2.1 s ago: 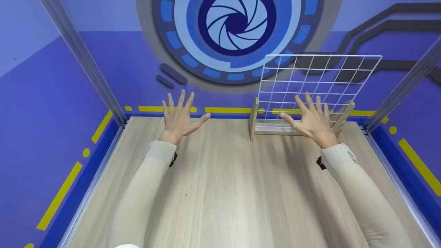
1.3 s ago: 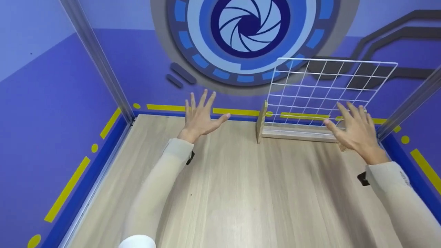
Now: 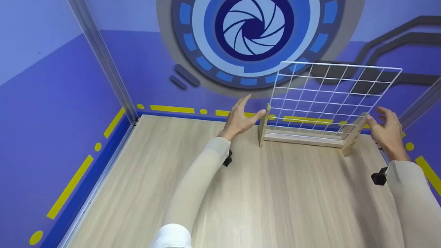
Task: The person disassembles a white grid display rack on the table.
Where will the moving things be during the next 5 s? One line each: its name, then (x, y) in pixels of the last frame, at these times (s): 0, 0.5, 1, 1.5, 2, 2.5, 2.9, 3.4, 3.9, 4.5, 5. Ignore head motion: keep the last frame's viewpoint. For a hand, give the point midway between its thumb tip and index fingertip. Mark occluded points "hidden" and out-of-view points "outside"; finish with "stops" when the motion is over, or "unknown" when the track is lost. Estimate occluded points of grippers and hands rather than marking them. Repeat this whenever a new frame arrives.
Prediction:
white wire grid panel: (326, 104) (326, 104) (327, 104) (326, 104) (327, 106) (327, 108) (329, 111) (329, 114) (328, 117) (326, 120) (325, 122)
wooden rack stand: (305, 138) (305, 138) (304, 139) (304, 139) (303, 141) (303, 144) (304, 146) (304, 150) (303, 152) (301, 154) (300, 156)
left hand: (260, 106) (271, 105) (272, 108) stops
right hand: (375, 114) (373, 114) (371, 116) (370, 116) (371, 120) (374, 126) (376, 132) (377, 138) (377, 144) (375, 152) (374, 157)

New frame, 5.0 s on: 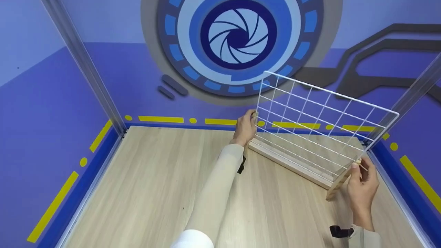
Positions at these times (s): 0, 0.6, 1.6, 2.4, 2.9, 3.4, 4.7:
left hand: (258, 117) (257, 116) (257, 116) (256, 122) (265, 126) (282, 131) (310, 140)
right hand: (360, 162) (355, 169) (349, 178) stops

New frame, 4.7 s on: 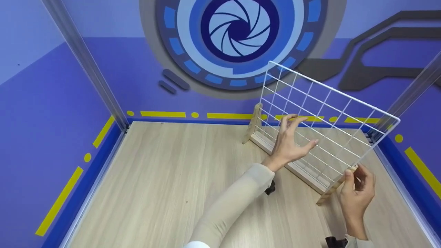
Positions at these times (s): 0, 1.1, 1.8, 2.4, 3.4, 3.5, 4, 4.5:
white wire grid panel: (310, 125) (310, 126) (310, 125) (316, 119) (319, 111) (319, 111) (320, 108) (320, 104)
left hand: (313, 133) (319, 138) (319, 137) (324, 132) (327, 126) (327, 125) (328, 123) (328, 119)

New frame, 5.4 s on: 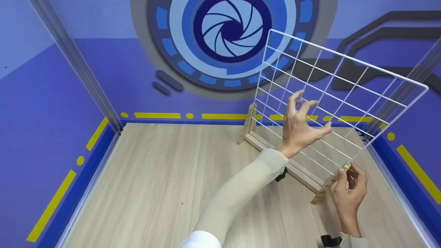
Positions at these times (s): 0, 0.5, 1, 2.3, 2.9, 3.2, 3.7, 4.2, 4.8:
white wire grid panel: (318, 100) (321, 98) (321, 92) (327, 84) (330, 81) (326, 79) (312, 77) (302, 80) (283, 91)
left hand: (326, 117) (328, 115) (328, 110) (335, 106) (337, 104) (333, 102) (320, 99) (310, 101) (292, 108)

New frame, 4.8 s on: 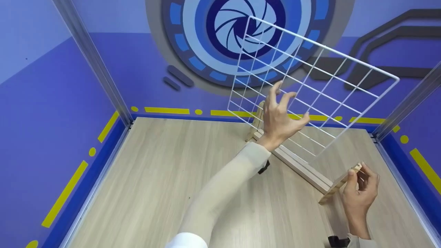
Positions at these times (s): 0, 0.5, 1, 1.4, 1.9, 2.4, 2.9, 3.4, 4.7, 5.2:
white wire grid panel: (295, 89) (274, 93) (258, 96) (246, 96) (237, 100) (221, 107) (209, 113) (199, 121) (190, 134) (190, 139)
left hand: (304, 107) (286, 109) (271, 111) (260, 111) (250, 113) (236, 116) (225, 118) (216, 122) (208, 129) (208, 134)

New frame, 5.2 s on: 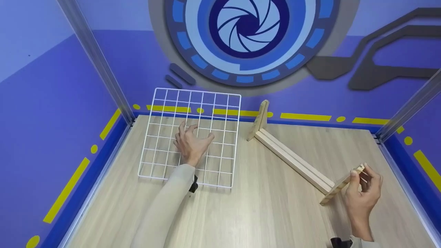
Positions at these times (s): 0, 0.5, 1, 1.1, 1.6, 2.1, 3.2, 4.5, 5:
white wire grid panel: (191, 137) (191, 140) (191, 142) (191, 142) (190, 141) (190, 140) (188, 144) (187, 150) (188, 151)
left hand: (209, 132) (210, 135) (208, 137) (207, 137) (208, 137) (207, 136) (206, 140) (206, 145) (207, 146)

